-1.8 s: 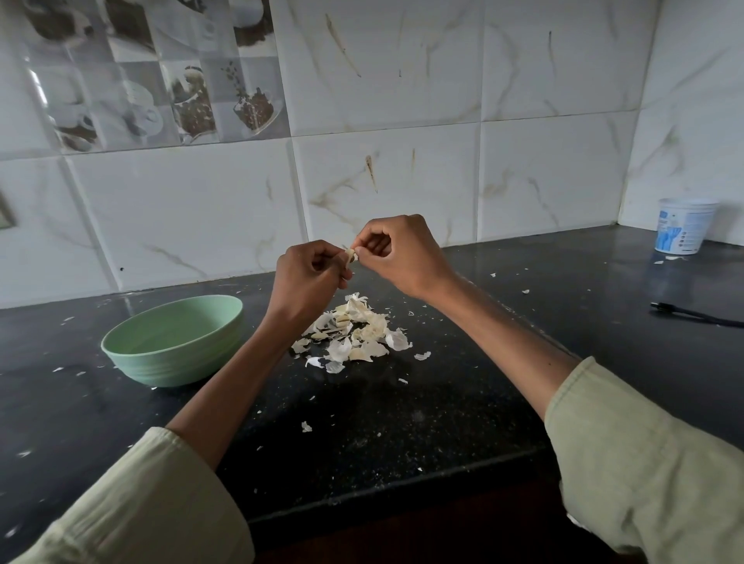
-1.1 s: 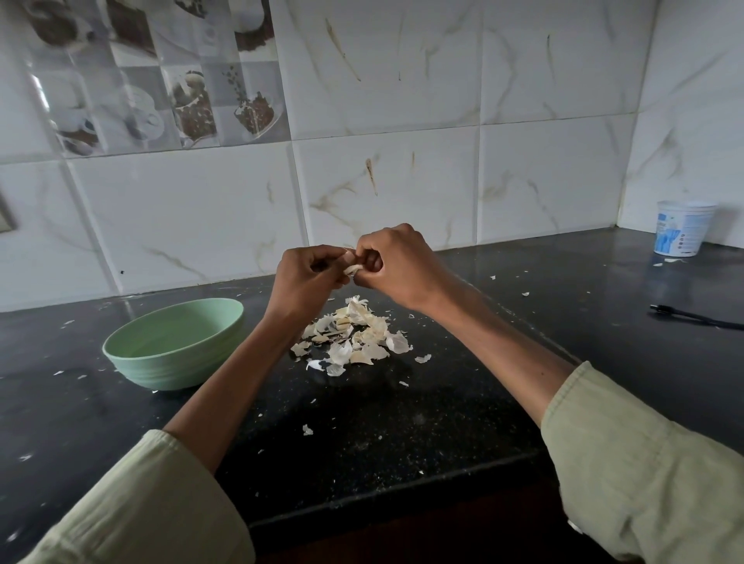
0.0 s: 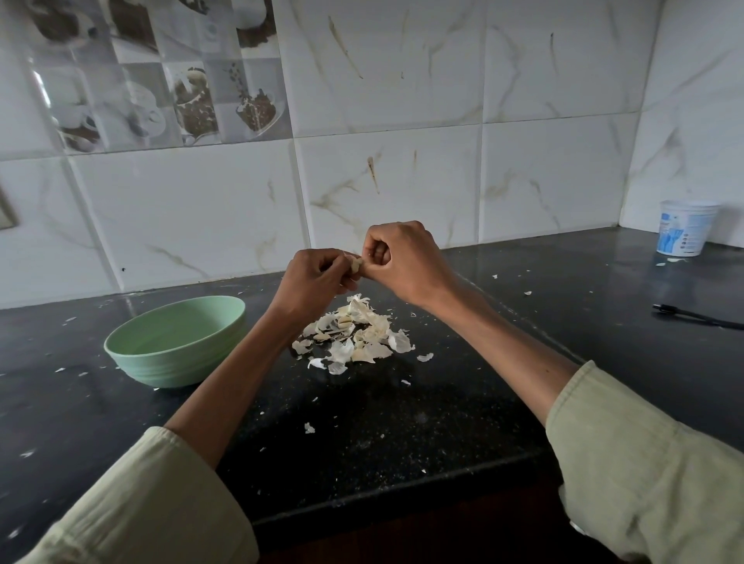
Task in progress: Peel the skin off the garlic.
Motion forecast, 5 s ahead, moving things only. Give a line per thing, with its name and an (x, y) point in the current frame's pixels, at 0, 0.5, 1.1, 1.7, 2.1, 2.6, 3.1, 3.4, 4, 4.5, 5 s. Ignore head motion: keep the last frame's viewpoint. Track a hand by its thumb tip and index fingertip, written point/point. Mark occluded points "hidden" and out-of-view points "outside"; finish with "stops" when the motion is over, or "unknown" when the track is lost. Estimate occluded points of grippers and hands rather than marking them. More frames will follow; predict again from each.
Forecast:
garlic clove: (355, 266) (358, 267) (346, 263) (352, 259) (357, 259) (358, 257) (357, 256) (359, 252) (354, 261) (360, 266) (359, 267)
left hand: (343, 260)/(357, 275) (349, 260)/(365, 276) (337, 260)/(347, 259) (343, 263)/(347, 255) (352, 261)/(352, 251) (351, 254)/(352, 251) (349, 256)/(353, 254) (351, 256)/(359, 256) (344, 260)/(350, 257) (359, 265)/(359, 261) (356, 264)/(361, 265)
right hand: (357, 263)/(369, 265) (364, 258)/(377, 259) (369, 303)/(386, 296) (357, 278)/(370, 272) (366, 261)/(368, 266) (354, 256)/(367, 269) (351, 255)/(366, 268) (372, 248)/(368, 263) (362, 275)/(368, 270) (356, 268)/(369, 276) (354, 265)/(374, 272)

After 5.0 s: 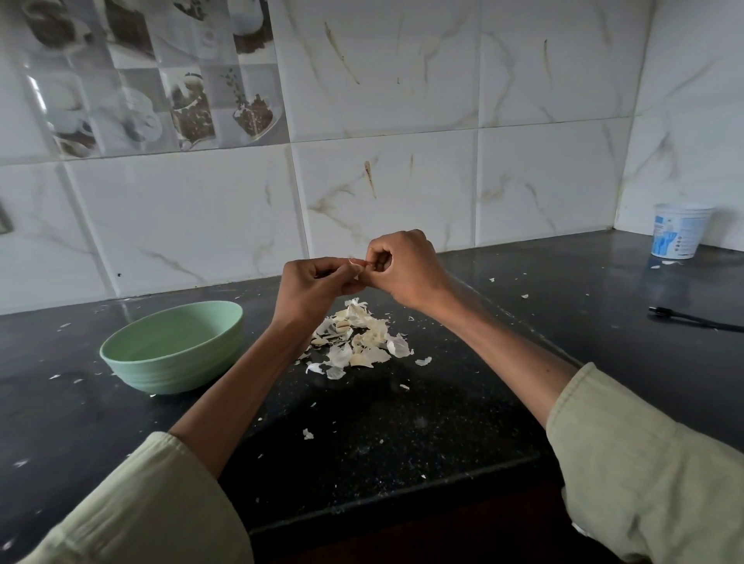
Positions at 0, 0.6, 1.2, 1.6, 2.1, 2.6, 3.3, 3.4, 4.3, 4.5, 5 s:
garlic clove: (357, 271) (352, 269) (349, 267) (356, 256) (360, 260) (360, 251) (355, 251) (352, 251) (328, 251) (333, 251) (345, 258)
left hand: (354, 269)/(359, 269) (344, 265)/(357, 261) (349, 269)/(345, 261) (352, 266)/(346, 256) (359, 264)/(356, 264) (351, 257)/(350, 257) (351, 258)/(352, 257) (347, 259)/(352, 261) (330, 261)/(339, 258) (334, 257)/(342, 251) (343, 266)/(351, 264)
right hand: (352, 270)/(371, 276) (367, 261)/(376, 269) (360, 270)/(358, 272) (357, 247)/(371, 270) (361, 242)/(375, 268) (363, 237)/(370, 258) (366, 255)/(375, 276) (364, 258)/(380, 279) (362, 268)/(381, 293) (353, 273)/(387, 293) (347, 268)/(358, 258)

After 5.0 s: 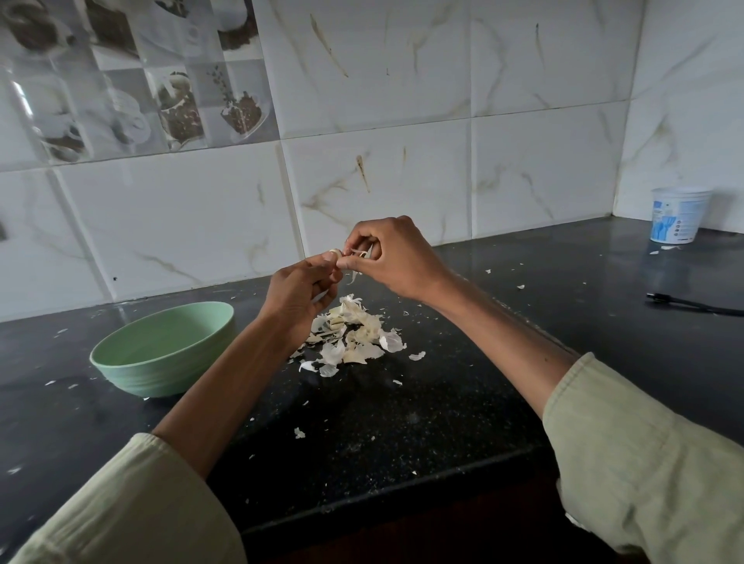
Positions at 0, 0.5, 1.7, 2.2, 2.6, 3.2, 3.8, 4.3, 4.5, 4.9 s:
left hand: (334, 263)/(342, 260) (338, 269)/(344, 270) (344, 261)/(342, 262) (338, 262)/(340, 252) (338, 258)/(338, 250) (339, 261)/(341, 253) (340, 257)/(337, 255) (350, 264)/(347, 261) (350, 265)/(346, 261) (345, 268)/(347, 261)
right hand: (338, 265)/(349, 254) (349, 257)/(355, 258) (355, 267)/(361, 268) (359, 230)/(365, 262) (345, 260)/(352, 252) (348, 262)/(354, 258) (339, 255)/(351, 260) (353, 246)/(363, 265) (350, 245)/(362, 268) (349, 242)/(355, 270)

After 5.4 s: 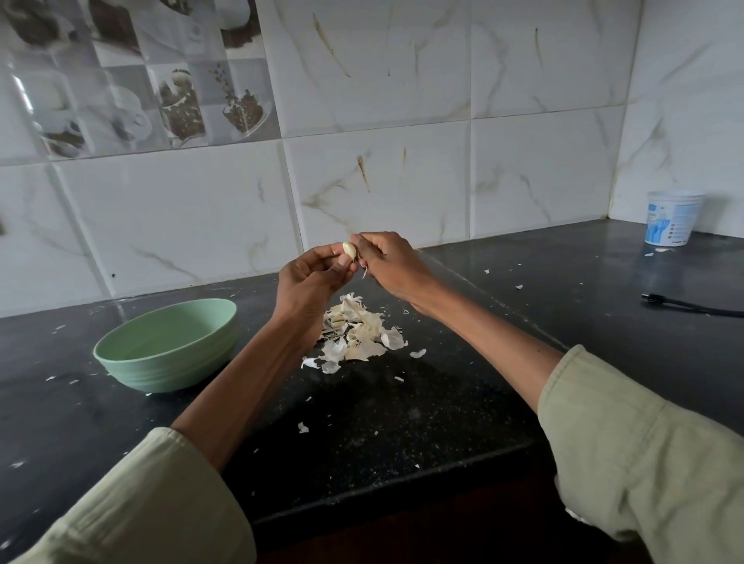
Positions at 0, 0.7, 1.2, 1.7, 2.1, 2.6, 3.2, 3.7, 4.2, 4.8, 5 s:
left hand: (347, 265)/(349, 254) (345, 264)/(340, 251) (344, 259)/(341, 256) (345, 259)/(341, 258) (338, 253)/(345, 259) (318, 248)/(327, 270) (228, 271)/(225, 289) (316, 273)/(326, 282) (345, 281)/(343, 279) (339, 286)/(340, 291) (331, 276)/(333, 286)
right hand: (355, 238)/(357, 265) (355, 248)/(355, 252) (356, 254)/(356, 250) (352, 261)/(358, 258) (345, 256)/(360, 261) (363, 306)/(372, 297) (334, 319)/(340, 313) (340, 312)/(345, 310) (353, 274)/(354, 274) (373, 289)/(381, 281) (380, 278)/(381, 275)

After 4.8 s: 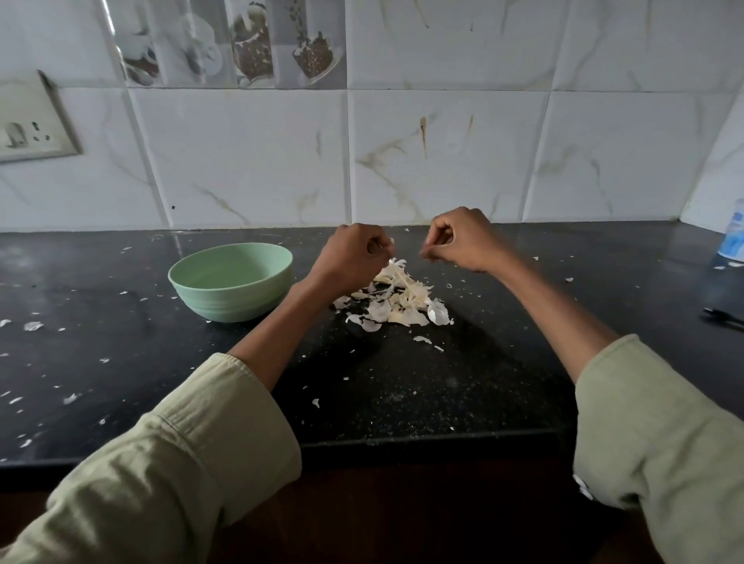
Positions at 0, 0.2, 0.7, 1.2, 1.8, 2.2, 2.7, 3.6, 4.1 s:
left hand: (389, 251)/(389, 255) (383, 239)/(383, 250) (376, 239)/(369, 259) (405, 258)/(405, 274) (399, 235)/(392, 237) (397, 231)/(390, 233) (390, 231)/(391, 230) (391, 235)/(390, 234) (380, 244)/(391, 243)
right hand: (421, 259)/(430, 252) (429, 248)/(431, 246) (442, 280)/(434, 282) (419, 258)/(422, 260) (405, 230)/(407, 230) (402, 231)/(405, 222) (405, 225)/(404, 220) (392, 226)/(400, 220) (394, 220)/(403, 226)

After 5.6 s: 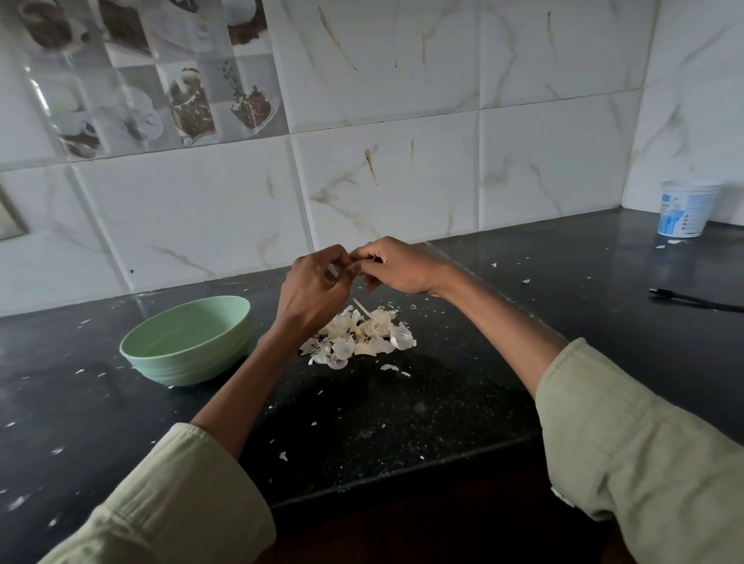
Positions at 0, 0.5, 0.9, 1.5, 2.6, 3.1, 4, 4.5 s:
left hand: (359, 266)/(354, 275) (364, 285)/(354, 289) (352, 285)/(358, 284) (338, 279)/(331, 277) (298, 276)/(304, 284) (320, 301)/(337, 303) (327, 262)/(344, 296) (346, 268)/(360, 303)
right hand: (358, 265)/(345, 266) (370, 265)/(358, 254) (367, 263)/(367, 255) (351, 272)/(361, 284) (325, 335)/(323, 328) (354, 307)/(349, 302) (350, 292)/(353, 285) (380, 305)/(388, 294)

